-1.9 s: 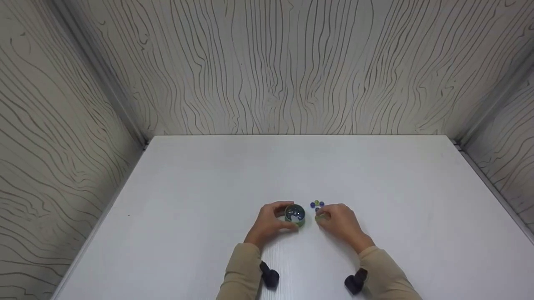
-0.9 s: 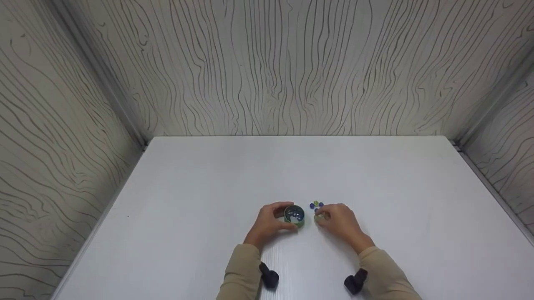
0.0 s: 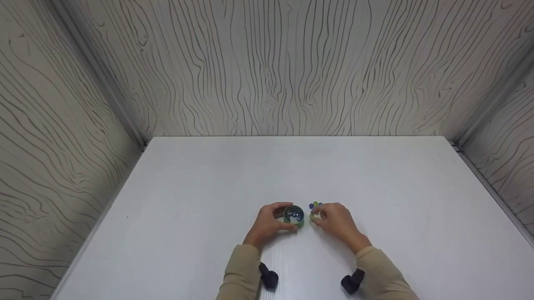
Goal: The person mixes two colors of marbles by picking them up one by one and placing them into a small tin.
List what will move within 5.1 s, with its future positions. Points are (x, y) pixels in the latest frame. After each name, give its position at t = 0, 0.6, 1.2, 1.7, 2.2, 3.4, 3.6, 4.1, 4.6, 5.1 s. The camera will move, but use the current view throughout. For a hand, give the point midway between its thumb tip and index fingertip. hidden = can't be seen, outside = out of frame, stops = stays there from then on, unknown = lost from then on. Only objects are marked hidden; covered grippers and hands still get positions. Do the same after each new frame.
right hand: (318, 224) (315, 223) (313, 222) (311, 221) (309, 221) (310, 224) (313, 224) (320, 226) (325, 227) (331, 229)

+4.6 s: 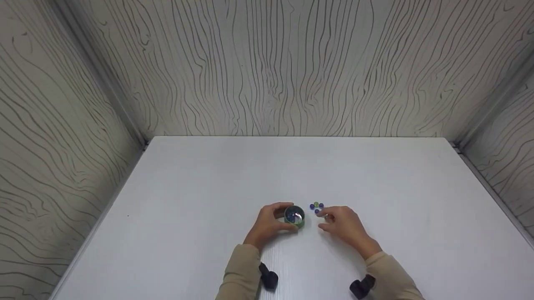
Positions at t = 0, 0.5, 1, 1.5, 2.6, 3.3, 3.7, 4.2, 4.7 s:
green glass marble: hidden (327, 219) (327, 219) (327, 219) (327, 219) (327, 219) (325, 219) (322, 220) (314, 220)
right hand: (325, 228) (331, 230) (337, 229) stops

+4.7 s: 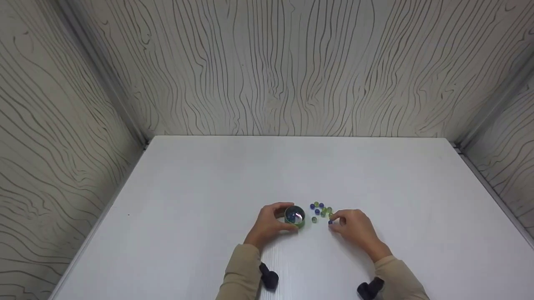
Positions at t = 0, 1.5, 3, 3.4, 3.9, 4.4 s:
blue glass marble: (330, 223) (320, 219) (312, 216) (310, 215) (307, 214) (302, 214)
right hand: (337, 231) (326, 227) (318, 223) (315, 223) (312, 222) (309, 221)

